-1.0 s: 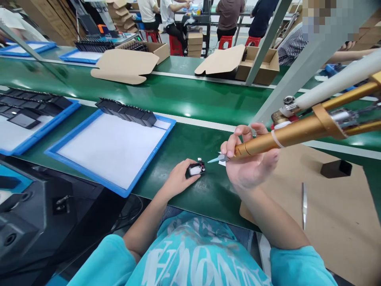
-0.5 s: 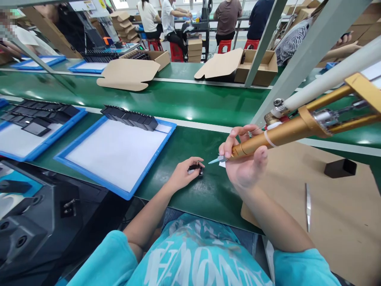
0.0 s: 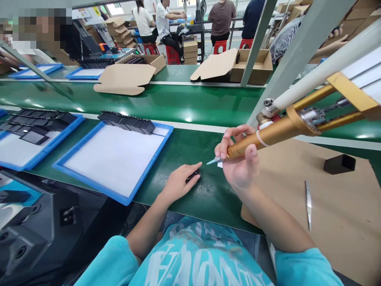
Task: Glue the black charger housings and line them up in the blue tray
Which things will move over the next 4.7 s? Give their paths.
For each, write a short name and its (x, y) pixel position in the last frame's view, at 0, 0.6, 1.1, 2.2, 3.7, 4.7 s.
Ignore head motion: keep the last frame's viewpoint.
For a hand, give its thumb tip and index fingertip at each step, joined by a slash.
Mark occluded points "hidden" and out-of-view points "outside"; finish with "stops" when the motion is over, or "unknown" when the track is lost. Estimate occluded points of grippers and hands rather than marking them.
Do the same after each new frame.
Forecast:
gold glue dispenser: (275, 132) (276, 130) (277, 127) (273, 129) (263, 122) (278, 124)
black charger housing: (193, 173) (196, 174) (188, 178) (145, 129) (154, 128) (154, 128)
black charger housing: hidden hidden hidden (244, 113) (238, 106) (192, 166)
left hand: (199, 176)/(203, 165) (200, 178)/(201, 163) (184, 167)/(196, 160) (169, 145)/(163, 132) (219, 130)/(216, 116) (194, 167)/(194, 161)
right hand: (252, 145)/(239, 133) (248, 141)/(242, 127) (249, 138)/(246, 121) (247, 138)/(243, 124) (241, 134)/(243, 127) (247, 133)/(252, 126)

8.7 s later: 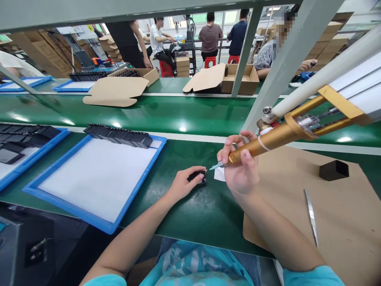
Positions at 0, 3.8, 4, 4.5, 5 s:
gold glue dispenser: (276, 138) hidden hidden hidden (282, 131)

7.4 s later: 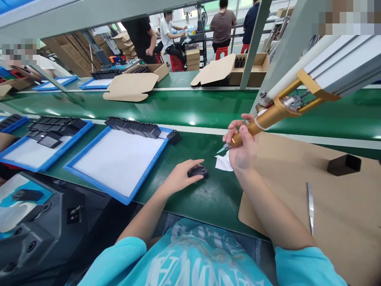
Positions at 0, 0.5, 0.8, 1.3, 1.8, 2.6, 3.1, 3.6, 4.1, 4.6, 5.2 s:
gold glue dispenser: (269, 118) (266, 122) (264, 127) (263, 129) (263, 129) (263, 131) (264, 127) (270, 125) (322, 125) (328, 125) (329, 130)
black charger housing: (198, 172) (200, 171) (200, 168) (196, 168) (198, 167) (202, 165) (196, 169) (197, 170) (199, 174) stops
left hand: (203, 176)/(205, 161) (200, 173)/(200, 164) (206, 175)/(204, 164) (202, 173)/(202, 160) (205, 173)/(203, 160) (211, 171)/(208, 158) (202, 173)/(201, 164) (204, 178)/(202, 161) (209, 187)/(206, 163) (207, 191)/(209, 181) (206, 189)/(208, 185)
right hand: (242, 126)/(244, 119) (239, 131)/(239, 121) (238, 137)/(235, 127) (238, 140)/(233, 137) (243, 144)/(235, 130) (240, 145)/(235, 129) (241, 142)/(239, 130) (243, 137)/(243, 124) (261, 155)/(284, 138) (273, 159)/(301, 141) (278, 162)/(305, 144)

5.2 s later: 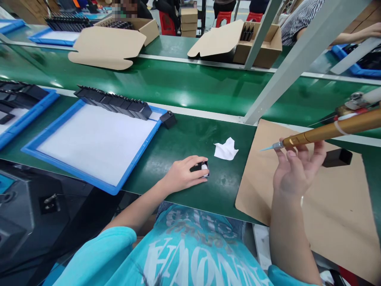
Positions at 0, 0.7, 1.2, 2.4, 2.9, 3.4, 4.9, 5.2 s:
gold glue dispenser: (355, 124) (355, 124) (356, 125) (355, 126) (354, 123) (351, 125) hidden (303, 140)
black charger housing: (168, 120) (168, 120) (168, 120) (168, 120) (166, 114) (159, 141) (115, 156) (134, 169)
black charger housing: (201, 168) (202, 168) (199, 163) (189, 142) (175, 119) (176, 141) (144, 150) (165, 161)
left hand: (204, 178)/(206, 175) (209, 178)/(200, 152) (200, 158)/(206, 151) (194, 148)/(191, 138) (180, 125)/(175, 110) (145, 127)/(167, 123) (98, 148)/(127, 137) (120, 165)/(152, 149)

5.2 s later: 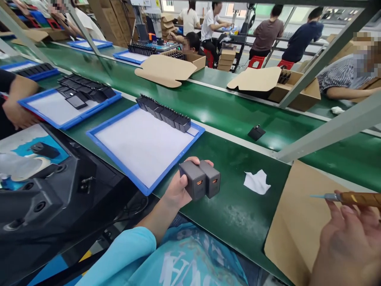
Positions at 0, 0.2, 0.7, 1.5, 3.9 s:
gold glue dispenser: (366, 200) (372, 200) outside outside outside
black charger housing: (193, 180) (196, 184) (203, 184) (197, 196) hidden
black charger housing: (210, 179) (213, 182) (213, 176) (217, 195) (203, 180)
black charger housing: (257, 133) (257, 133) (257, 133) (257, 133) (216, 144)
left hand: (185, 174)/(200, 163) (189, 183)/(200, 168) (209, 188)/(208, 172) (194, 192)/(206, 181) unknown
right hand: (336, 209)/outside (336, 210)/outside (328, 202)/outside (213, 209)/(214, 188) (217, 147)/(220, 134)

